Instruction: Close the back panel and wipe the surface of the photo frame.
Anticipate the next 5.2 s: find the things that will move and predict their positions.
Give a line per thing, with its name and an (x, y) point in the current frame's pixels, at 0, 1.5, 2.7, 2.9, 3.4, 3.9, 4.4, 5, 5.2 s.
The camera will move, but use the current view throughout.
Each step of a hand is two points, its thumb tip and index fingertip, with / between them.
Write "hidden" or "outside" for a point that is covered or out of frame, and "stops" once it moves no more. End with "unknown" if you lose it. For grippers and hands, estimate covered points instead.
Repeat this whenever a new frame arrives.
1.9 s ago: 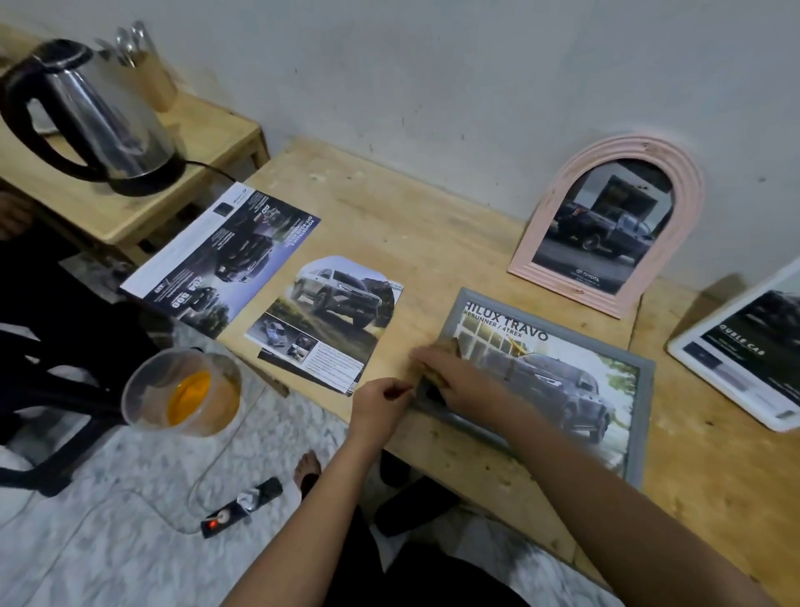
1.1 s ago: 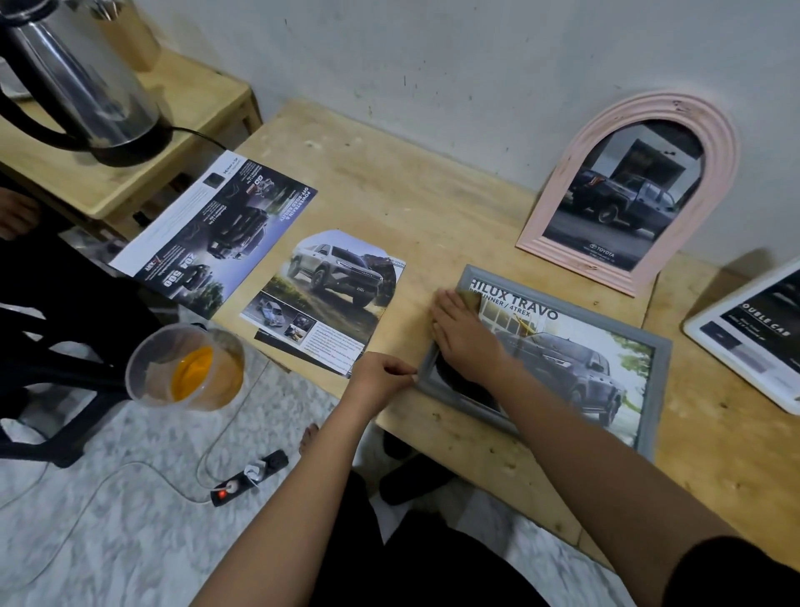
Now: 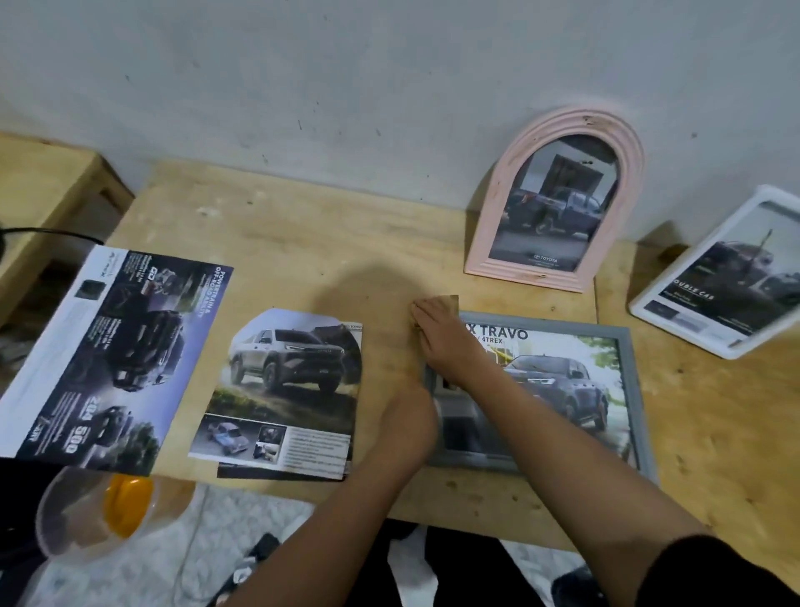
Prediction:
gray rectangular photo frame: (538, 394) (531, 397) (532, 404) (530, 405) (530, 408) (529, 399) (535, 402) (541, 411) (569, 379)
brown wiping cloth: (440, 307) (580, 325) (643, 394) (647, 406) (654, 490) (662, 478) (539, 462) (475, 463) (551, 439)
left hand: (421, 396)/(417, 395) (433, 390)/(426, 386) (442, 377)/(426, 376) (443, 377)/(431, 379) (446, 378)/(430, 381) (443, 381)/(432, 393) (447, 380)/(437, 391) (451, 391)/(435, 394) (478, 370)/(460, 380)
right hand: (421, 328)/(415, 304) (588, 340)/(566, 314) (639, 401)/(639, 385) (641, 418)/(642, 404) (656, 493)/(664, 480) (642, 491)/(652, 464) (516, 477)/(515, 467) (477, 474)/(477, 464) (572, 424)/(558, 428)

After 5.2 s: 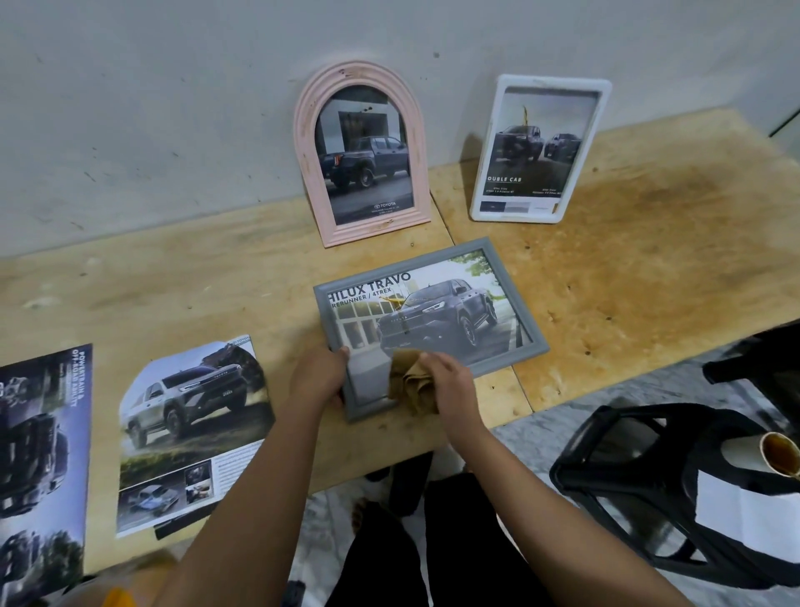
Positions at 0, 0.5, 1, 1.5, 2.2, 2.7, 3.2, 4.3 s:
gray rectangular photo frame: (428, 325) (408, 354) (411, 354) (406, 353) (406, 353) (404, 353) (409, 352) (406, 319)
brown wiping cloth: (411, 380) (528, 309) (490, 292) (514, 346) (471, 393) (497, 349) (527, 349) (529, 298)
left hand: (346, 349)/(340, 365) (317, 379)/(307, 364) (315, 375)/(301, 356) (314, 376)/(304, 357) (313, 377)/(298, 354) (317, 376)/(304, 360) (315, 372)/(316, 370) (307, 358)/(301, 350)
right hand: (424, 361)/(414, 369) (554, 298)/(543, 299) (495, 292)/(484, 295) (518, 351)/(510, 351) (471, 395)/(468, 401) (509, 347)/(492, 353) (546, 336)/(532, 343) (546, 287)/(536, 302)

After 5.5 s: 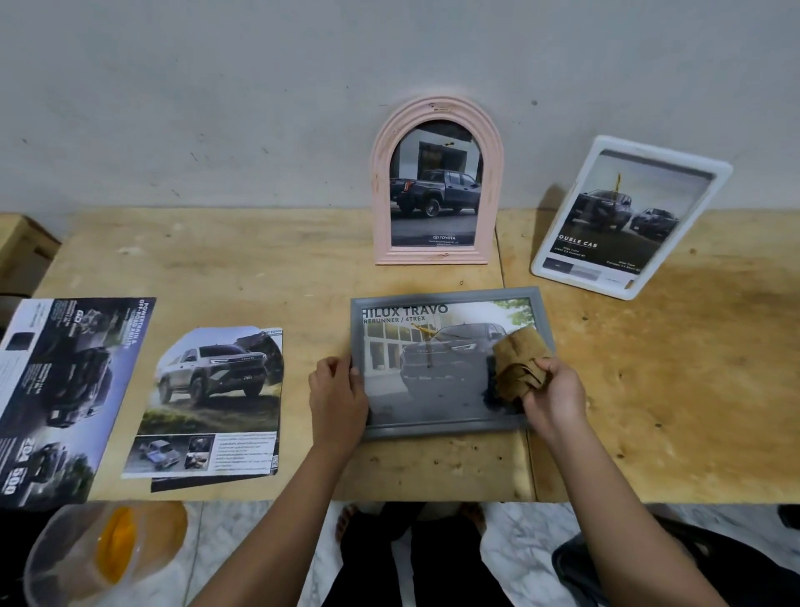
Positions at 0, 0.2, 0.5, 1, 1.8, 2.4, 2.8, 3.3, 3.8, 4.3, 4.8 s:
brown wiping cloth: (520, 363) (527, 336) (481, 343) (461, 327) (429, 322) (413, 330) (406, 335) (405, 354) (424, 381) (467, 390) (502, 381)
left hand: (351, 372)/(347, 359) (367, 373)/(347, 355) stops
right hand: (536, 363)/(528, 347) (527, 343)/(535, 316) (468, 356)/(499, 328) (437, 338)/(465, 313) (409, 339)/(421, 308) (406, 352)/(400, 318) (412, 361)/(389, 328) (422, 378)/(383, 352) (434, 393)/(408, 392) (482, 399)/(461, 402) (524, 384)/(494, 385)

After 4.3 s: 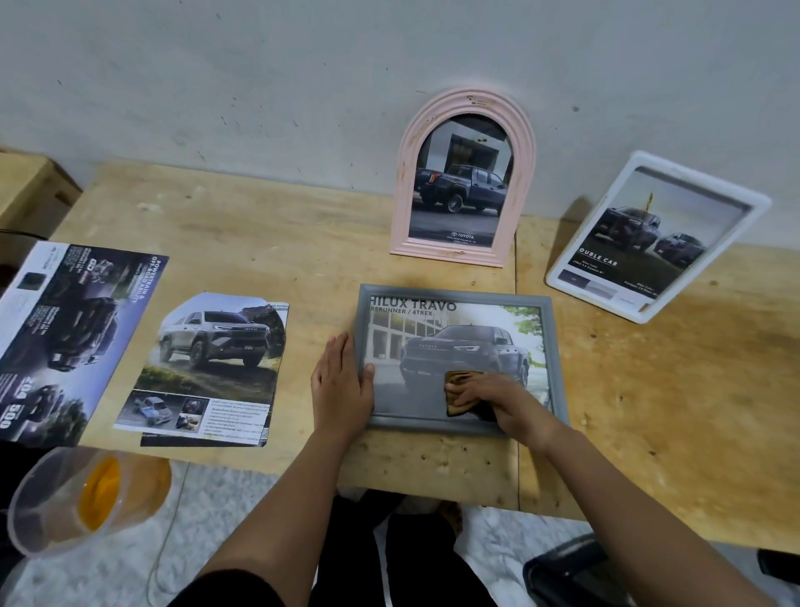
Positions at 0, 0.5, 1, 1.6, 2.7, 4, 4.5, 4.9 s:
gray rectangular photo frame: (458, 359) (454, 360) (451, 359) (451, 359) (456, 363) (453, 362) (340, 259) (241, 185)
brown wiping cloth: (464, 390) (504, 384) (492, 330) (406, 342) (427, 371) (614, 391) stops
left hand: (367, 363)/(346, 335) (365, 362)/(345, 332) (365, 361)/(344, 331) (364, 361)/(345, 331) (364, 361)/(346, 331) (355, 381)/(363, 350) (229, 294)/(213, 254) (138, 205)/(125, 168)
right hand: (478, 401)/(456, 402) (522, 393)/(492, 389) (498, 329)/(483, 307) (424, 353)/(389, 347) (437, 381)/(428, 354) (544, 391)/(560, 364) (451, 272)/(456, 249) (340, 203)/(346, 192)

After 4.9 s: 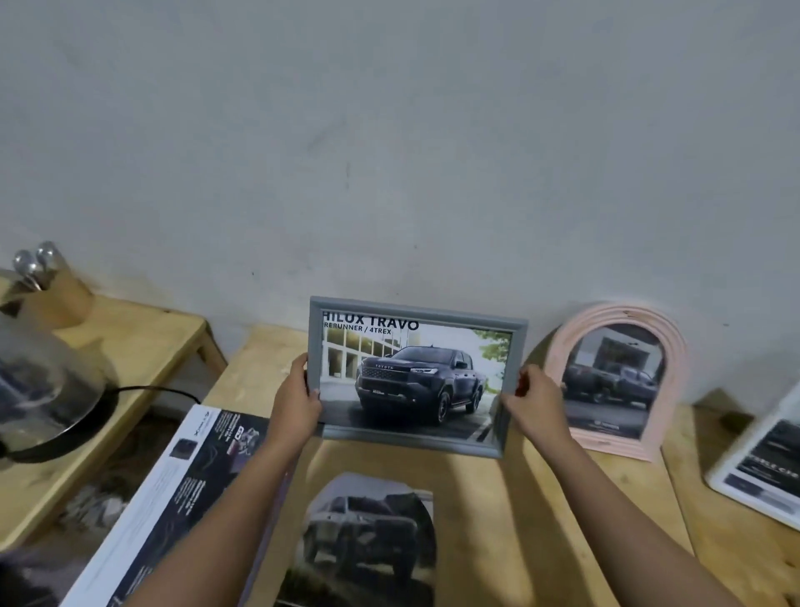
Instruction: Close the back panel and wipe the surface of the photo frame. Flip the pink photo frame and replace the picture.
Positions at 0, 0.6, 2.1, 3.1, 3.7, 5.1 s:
gray rectangular photo frame: (412, 375) (420, 340) stops
pink arched photo frame: (612, 380) (612, 380) (612, 380) (631, 465) (582, 540) (595, 556)
brown arched back panel: hidden hidden hidden (638, 455) (583, 536) (586, 549)
left hand: (315, 389)/(309, 353) (331, 350)/(333, 321) (558, 327)/(550, 318) (563, 390)/(563, 390) (521, 460)/(527, 446) outside/(477, 523)
right hand: (504, 397)/(510, 387) (501, 353)/(512, 349) (673, 435)/(687, 417) (720, 536)/(722, 520) outside (539, 551)/(481, 502)

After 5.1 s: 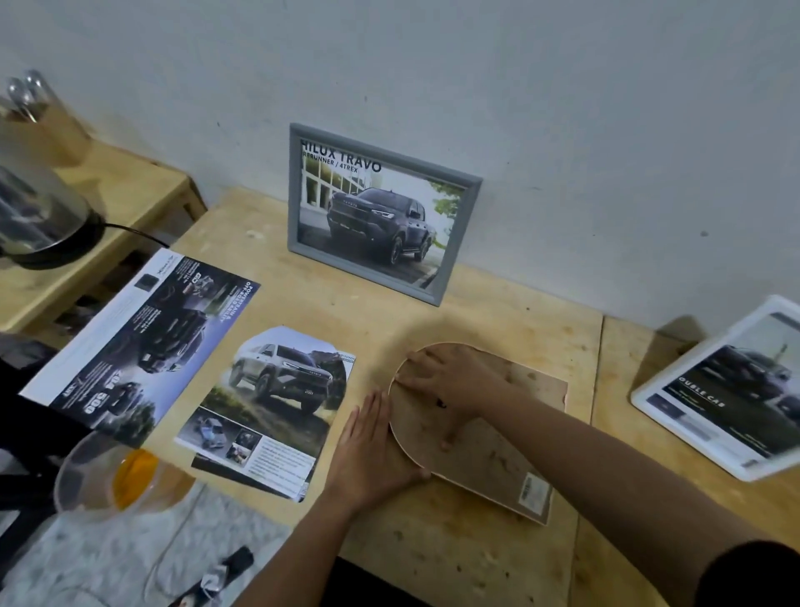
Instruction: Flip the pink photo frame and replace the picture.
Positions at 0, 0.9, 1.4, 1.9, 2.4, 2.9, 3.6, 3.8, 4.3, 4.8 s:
pink arched photo frame: (478, 429) (486, 433) (490, 441) (478, 471) (479, 437) (461, 446) (442, 472) stops
brown arched back panel: (479, 427) (482, 432) (487, 429) (487, 396) (561, 383) (576, 376) (567, 385) (559, 380) (545, 378) (541, 380)
arched picture of a dark pickup truck: (456, 480) (456, 480) (456, 480) (456, 480) (456, 480) (456, 480) (456, 480) (456, 480) (456, 480) (433, 490)
left hand: (435, 471)/(381, 385) (436, 464)/(390, 397) (435, 466)/(390, 397) (431, 461)/(394, 408) (413, 423)/(394, 385) (384, 432)/(377, 396) (356, 466)/(355, 426) stops
right hand: (436, 420)/(394, 371) (420, 396)/(385, 367) (418, 428)/(398, 381) (403, 356)/(415, 340) (700, 319)/(674, 345) (655, 456)/(637, 441) (591, 442)/(613, 446) (593, 451)/(614, 454) (571, 468)/(582, 452) (499, 484)/(531, 483)

